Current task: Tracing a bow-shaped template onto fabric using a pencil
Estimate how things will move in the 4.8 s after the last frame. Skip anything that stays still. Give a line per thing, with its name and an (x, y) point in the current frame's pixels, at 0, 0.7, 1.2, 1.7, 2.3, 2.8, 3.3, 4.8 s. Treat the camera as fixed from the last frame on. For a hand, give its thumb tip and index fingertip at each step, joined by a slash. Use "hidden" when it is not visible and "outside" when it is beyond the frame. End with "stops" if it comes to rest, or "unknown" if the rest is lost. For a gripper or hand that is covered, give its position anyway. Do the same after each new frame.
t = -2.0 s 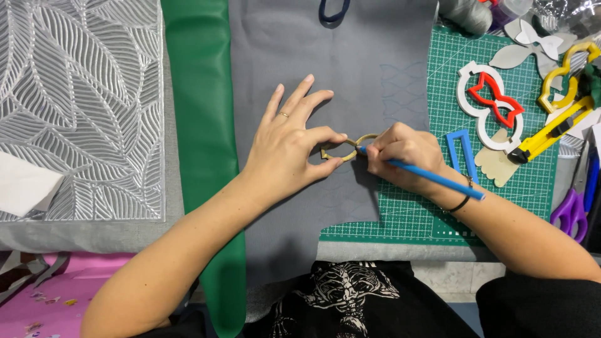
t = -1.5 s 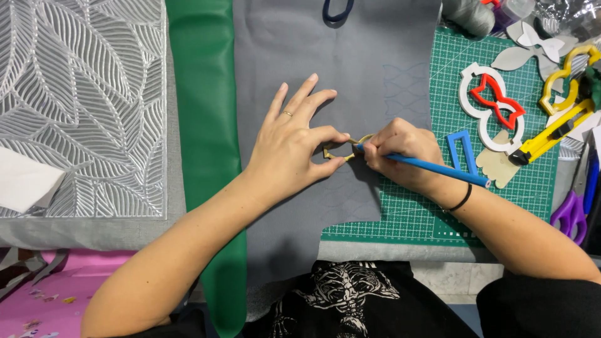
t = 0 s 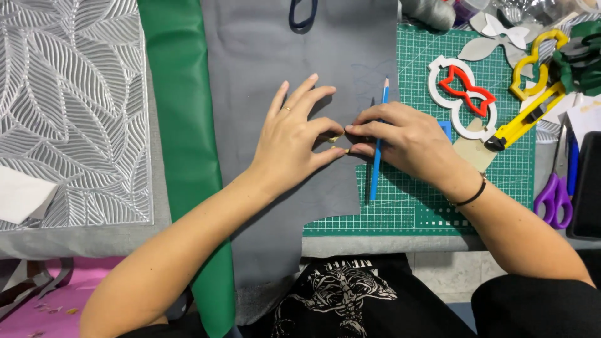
blue pencil: (379, 141) (439, 113) (422, 143) (419, 139) (406, 130) (388, 126) (395, 115) (392, 141)
gold bow-shaped template: (344, 140) (334, 144) stops
right hand: (352, 149)/(350, 130) (382, 127)/(403, 117) (370, 139)/(382, 147) (371, 139)/(384, 131) (363, 139)/(371, 133) (344, 142)/(355, 131) (351, 135)/(363, 125) (347, 146)/(356, 142)

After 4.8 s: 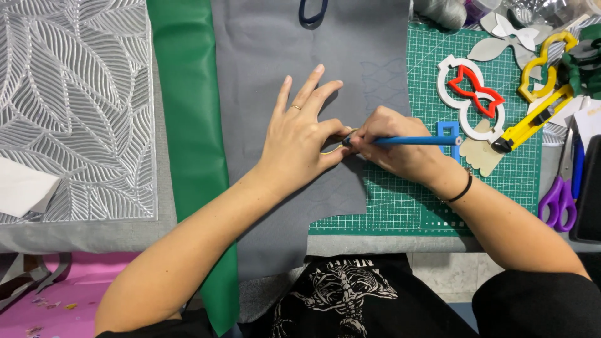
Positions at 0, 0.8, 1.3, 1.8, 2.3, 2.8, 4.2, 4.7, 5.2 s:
blue pencil: (402, 141) (414, 134) (461, 126) (401, 114) (402, 119) (410, 149) (412, 112) (412, 119) (413, 113)
gold bow-shaped template: (339, 142) (340, 141) (326, 109) (327, 115) (331, 121) (333, 118) (332, 119) (338, 129) (339, 125)
left hand: (348, 146)/(345, 138) (350, 150)/(344, 139) (334, 117)/(327, 103) (312, 99)/(301, 95) (308, 134)/(299, 116) (296, 95)/(275, 91) (299, 129)/(301, 109) (308, 140)/(302, 126) (307, 139)/(300, 126)
right hand: (356, 146)/(365, 141) (375, 129)/(386, 126) (428, 96)/(443, 81) (362, 119)/(358, 95) (358, 127)/(359, 105) (371, 166)/(367, 153) (370, 122)/(367, 94) (369, 136)/(371, 118) (370, 129)/(372, 113)

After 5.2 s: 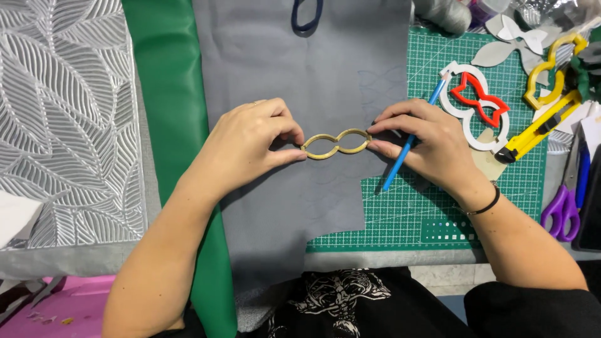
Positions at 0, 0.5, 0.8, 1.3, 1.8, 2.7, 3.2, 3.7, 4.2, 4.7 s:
blue pencil: (415, 131) (415, 130) (413, 131) (413, 131) (439, 140) (378, 128) (375, 127) (390, 95) (401, 88) (409, 101)
left hand: (304, 157)/(295, 144) (302, 154)/(295, 141) (304, 155)/(300, 135) (328, 157)/(325, 132) (326, 157)/(323, 135) (318, 156)/(320, 134) stops
right hand: (369, 146)/(371, 129) (368, 143)/(370, 127) (367, 143)/(370, 127) (367, 143)/(370, 127) (400, 145)/(395, 110) (326, 134)/(344, 129) (323, 135)/(341, 133) (344, 119)/(361, 115) (356, 111)/(371, 109) (369, 122)/(382, 116)

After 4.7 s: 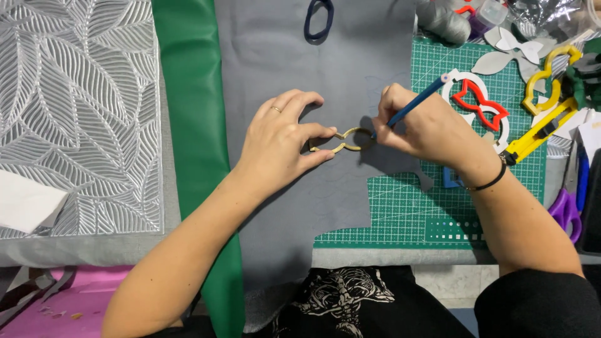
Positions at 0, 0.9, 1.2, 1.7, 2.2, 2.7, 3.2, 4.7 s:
blue pencil: (411, 105) (409, 130) (410, 128) (382, 150) (378, 133) (392, 103) (397, 98) (397, 129)
right hand: (373, 125)/(386, 119) (357, 128)/(373, 130) (355, 127)/(373, 130) (332, 140)/(347, 144) (328, 142)/(343, 137) (350, 125)/(364, 121) (355, 117)/(368, 114) (351, 137)/(360, 132)

